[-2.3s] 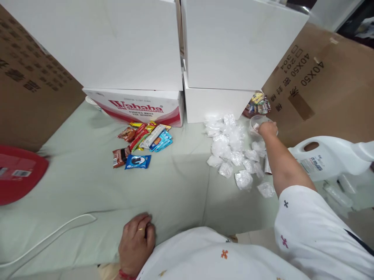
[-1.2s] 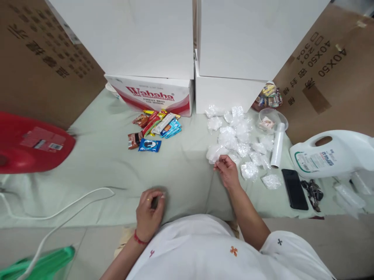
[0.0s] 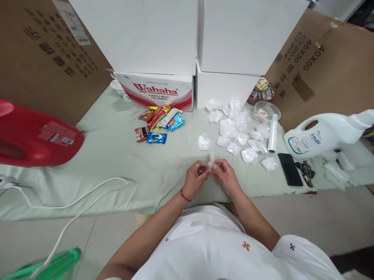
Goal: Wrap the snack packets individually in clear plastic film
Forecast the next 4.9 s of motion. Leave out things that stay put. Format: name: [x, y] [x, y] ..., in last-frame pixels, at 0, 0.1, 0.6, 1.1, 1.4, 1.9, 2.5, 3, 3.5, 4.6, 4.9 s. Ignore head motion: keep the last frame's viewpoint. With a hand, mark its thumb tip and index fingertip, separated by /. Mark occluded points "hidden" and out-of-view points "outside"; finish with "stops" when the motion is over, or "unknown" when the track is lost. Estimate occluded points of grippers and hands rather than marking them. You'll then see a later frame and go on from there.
clear plastic film sheet: [211, 164] [211, 166] [211, 164] [209, 166] [209, 161] [209, 165] [213, 166] [212, 163] [210, 167] [203, 168] [198, 169]
left hand: [212, 169]/[208, 168] [212, 171]/[209, 171] [210, 171]/[207, 171] [206, 169]/[204, 171] [197, 163]/[196, 165] [204, 167]/[199, 169] [203, 170]/[201, 165] [199, 164]/[197, 167] [189, 162]/[191, 164] [176, 158]/[176, 166] [177, 159]/[177, 167]
right hand: [215, 165]/[216, 165] [213, 165]/[214, 166] [214, 168]/[213, 167] [212, 168]/[213, 167] [218, 167]/[218, 166] [220, 167]/[220, 159] [223, 161]/[223, 162] [227, 162]/[227, 159] [229, 162]/[228, 161] [231, 159]/[231, 159] [220, 161]/[216, 153]

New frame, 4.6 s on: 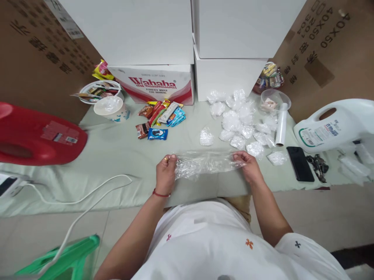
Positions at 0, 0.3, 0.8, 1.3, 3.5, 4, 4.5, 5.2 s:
clear plastic film sheet: [206, 163] [199, 165] [188, 159] [193, 164] [187, 170] [178, 173] stops
light blue cracker packets: [177, 117] [177, 117] [177, 117] [177, 117] [177, 117] [176, 119] [185, 158] [181, 164]
left hand: [176, 154]/[177, 162] [177, 155]/[179, 163] [165, 142]/[167, 148] unknown
right hand: [235, 154]/[235, 154] [223, 157]/[218, 148] [203, 170]/[202, 174] [186, 194]/[183, 193] [190, 130]/[191, 134] [180, 116]/[183, 115] [191, 152]/[200, 154] [184, 171]/[181, 156]

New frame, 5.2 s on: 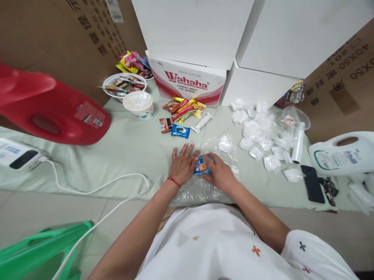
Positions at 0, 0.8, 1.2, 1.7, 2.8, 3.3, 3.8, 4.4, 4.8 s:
clear plastic film sheet: [205, 177] [205, 177] [205, 177] [205, 177] [206, 161] [208, 159] [210, 165] [216, 165] [211, 166]
light blue cracker packets: [202, 165] [208, 167] [209, 167] [203, 167] [203, 165] [203, 165] [204, 165] [212, 165] [208, 165]
left hand: [197, 158]/[201, 151] [197, 158]/[200, 151] [197, 158]/[200, 151] [190, 158]/[192, 149] [182, 156]/[180, 156] [191, 160]/[182, 148] [185, 161]/[184, 161] [202, 162]/[203, 165] [204, 163]/[195, 160]
right hand: [205, 173]/[204, 157] [218, 178]/[211, 160] [219, 179]/[213, 161] [215, 177]/[209, 161] [229, 150]/[227, 150] [203, 145]/[203, 143] [205, 175]/[193, 171] [225, 156]/[223, 152] [225, 166]/[226, 160]

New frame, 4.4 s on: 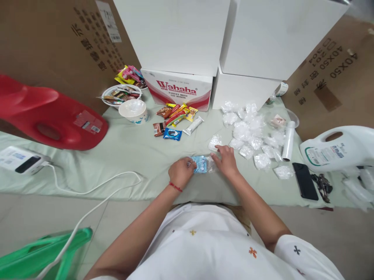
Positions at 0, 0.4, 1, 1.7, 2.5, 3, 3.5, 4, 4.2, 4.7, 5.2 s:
clear plastic film sheet: [204, 164] [200, 165] [199, 163] [218, 165] [263, 130] [281, 117] stops
clear plastic film sheet: [215, 142] [215, 142] [215, 142] [215, 142] [215, 142] [215, 142] [215, 142] [215, 142] [215, 142] [206, 150] [200, 166]
light blue cracker packets: [201, 164] [198, 165] [199, 163] [217, 165] [262, 131] [281, 117] stops
dark blue cookie packet: [172, 135] [172, 135] [172, 135] [172, 135] [172, 135] [172, 135] [172, 135] [172, 140] [183, 141] stops
left hand: [192, 163]/[194, 165] [195, 164]/[186, 161] [196, 164]/[193, 164] [227, 178]/[227, 178] [186, 169]/[187, 169] [186, 170]/[187, 170] [184, 171]/[187, 170] [183, 173]/[187, 172] [183, 174]/[187, 172] [187, 172]/[186, 169] [191, 164]/[188, 160]
right hand: [213, 155]/[212, 152] [216, 166]/[217, 160] [202, 167]/[198, 167] [221, 171]/[218, 173] unknown

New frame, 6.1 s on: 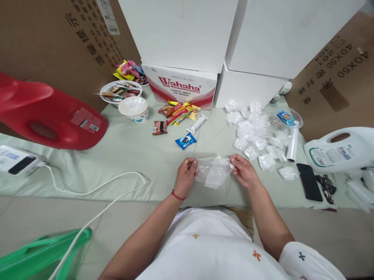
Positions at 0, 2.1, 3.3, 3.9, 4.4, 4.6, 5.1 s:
right hand: [229, 159]/[230, 162] [212, 160]/[205, 161] [239, 192]/[231, 190] [228, 151]/[226, 154] [234, 152]/[232, 156] [240, 156]/[240, 156] [216, 145]/[216, 147]

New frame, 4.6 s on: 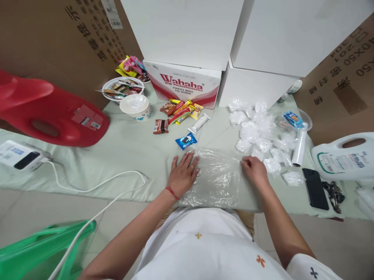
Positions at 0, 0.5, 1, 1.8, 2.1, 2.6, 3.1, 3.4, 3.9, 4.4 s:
bunch of white, red and yellow snack bars: [192, 120] [192, 120] [192, 120] [190, 123] [178, 114] [182, 120] [200, 118] [210, 155] [208, 164] [205, 165]
left hand: [197, 168]/[201, 157] [197, 172]/[201, 160] [194, 167]/[195, 156] [194, 172]/[195, 158] [194, 172]/[194, 159] [194, 172]/[194, 159] [194, 172]/[195, 159] [190, 169]/[193, 157] [189, 169]/[192, 156] [190, 170]/[195, 160]
right hand: [243, 158]/[242, 159] [218, 147]/[217, 148] [233, 136]/[231, 137] [201, 127]/[198, 124] [184, 117]/[184, 112] [189, 119]/[185, 115] [201, 126]/[199, 117] [214, 163]/[210, 156] [213, 163]/[210, 158] [208, 167]/[208, 157]

